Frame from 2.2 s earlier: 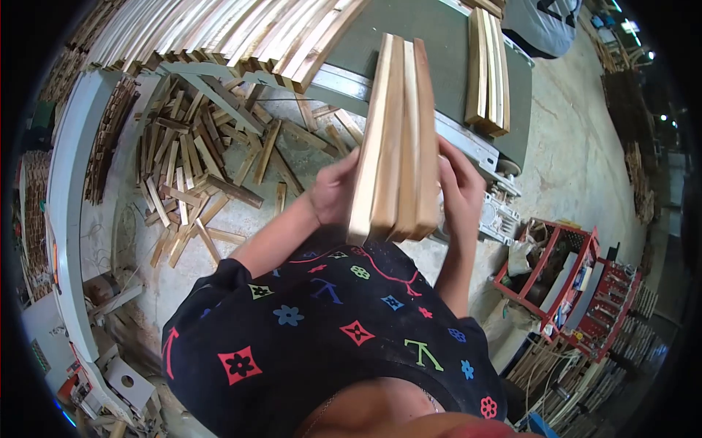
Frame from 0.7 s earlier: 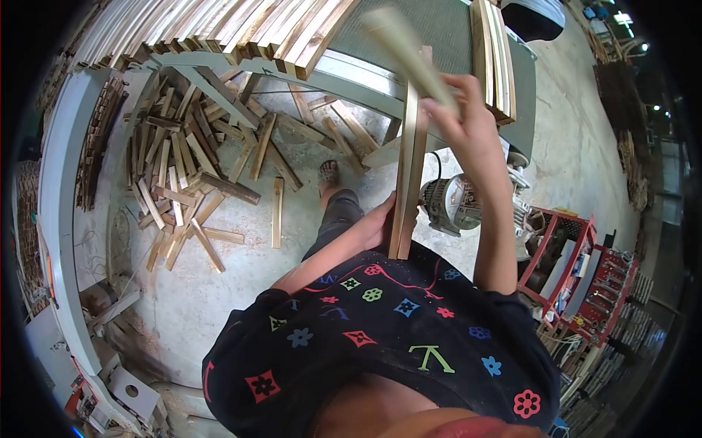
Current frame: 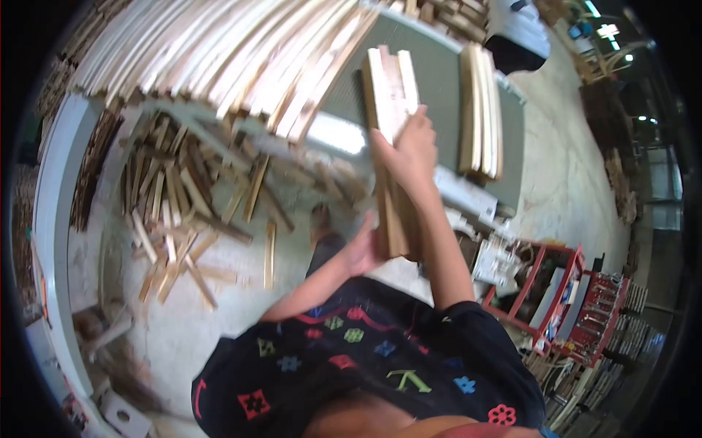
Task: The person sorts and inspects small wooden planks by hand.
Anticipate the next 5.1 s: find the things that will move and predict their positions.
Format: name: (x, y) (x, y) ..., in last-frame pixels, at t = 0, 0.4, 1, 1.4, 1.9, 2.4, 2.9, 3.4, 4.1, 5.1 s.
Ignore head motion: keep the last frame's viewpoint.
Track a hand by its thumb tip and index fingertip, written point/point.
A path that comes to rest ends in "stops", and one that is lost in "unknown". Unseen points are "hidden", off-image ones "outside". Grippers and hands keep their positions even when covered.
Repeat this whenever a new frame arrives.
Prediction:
bundle of wooden planks: (395, 148) (351, 91) (351, 91) (351, 91) (351, 91) (351, 91) (351, 91) (351, 91) (351, 91) hidden
bundle of wooden planks: (480, 109) (483, 109) (427, 218) (415, 236) (419, 229) (441, 254) (452, 251) (427, 266) (407, 249) (364, 100)
bundle of wooden planks: hidden hidden hidden hidden hidden hidden hidden (499, 169) (499, 169) (507, 142)
left hand: (367, 207)/(405, 221) (337, 213)/(362, 228) (405, 231)/(434, 246) (392, 259)/(423, 273) (394, 252)/(423, 259) (413, 242)/(447, 246) (419, 229)/(466, 236) (381, 257)/(414, 269) (377, 270)/(410, 279) (370, 229)/(387, 238)
right hand: (373, 136)/(422, 110) (446, 94)/(485, 77) (445, 247)/(476, 231) (434, 251)/(449, 223) (429, 246)/(450, 212) (441, 370)/(473, 328) (446, 329)/(468, 326) (566, 381)/(583, 340) (426, 234)/(428, 216) (475, 132)/(505, 130)

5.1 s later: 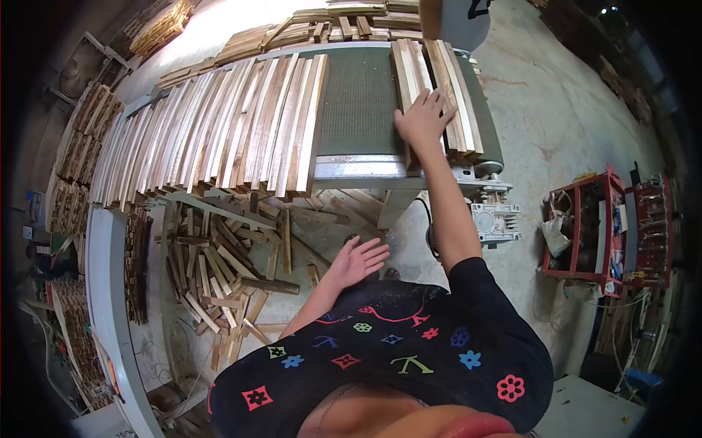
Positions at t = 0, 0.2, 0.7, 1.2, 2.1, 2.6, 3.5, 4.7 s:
bundle of wooden planks: (415, 99) (409, 99) (409, 112) (413, 220) (394, 267) (394, 265) (390, 244) (382, 234)
left hand: (357, 236)/(380, 239) (372, 241)/(395, 245) (373, 258)/(397, 261) (395, 211)/(431, 208) (366, 268)/(420, 259) (351, 227)/(393, 218) (366, 255)/(412, 250) (386, 255)/(416, 264)
right hand: (403, 108)/(430, 89) (390, 109)/(413, 91) (400, 110)/(424, 81) (407, 235)/(442, 199) (431, 256)/(419, 226) (431, 307)/(426, 252) (419, 255)/(414, 244) (356, 267)/(338, 237)

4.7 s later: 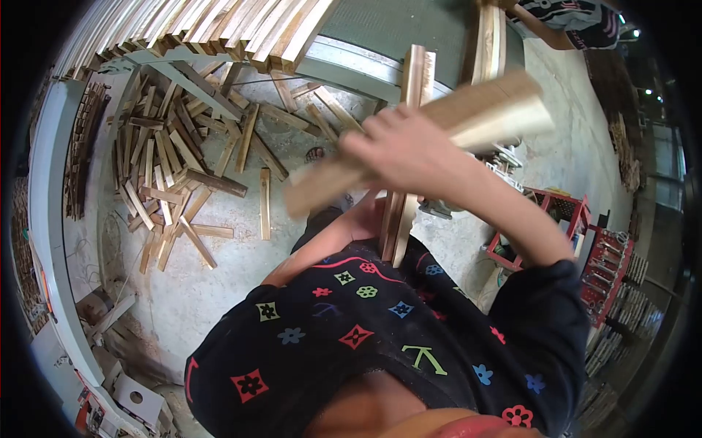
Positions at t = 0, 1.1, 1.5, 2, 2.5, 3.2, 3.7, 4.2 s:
bundle of wooden planks: (408, 153) (364, 57) (343, 11) stops
bundle of wooden planks: (487, 44) (487, 44) (488, 53) (469, 41) (416, 140) (401, 149) (405, 165) (423, 117)
left hand: (385, 179)/(414, 200) (327, 122)/(399, 144) (291, 136)/(344, 144) (366, 160)/(399, 174) (396, 185)/(424, 193) (376, 196)/(407, 204) (369, 192)/(408, 211) (387, 159)/(417, 168)
right hand: (368, 182)/(358, 138) (345, 11)/outside (450, 36)/(481, 28) (470, 50)/(486, 43) (447, 168)/(477, 148) (455, 156)/(457, 130) (406, 213)/(382, 192) (470, 82)/(463, 85)

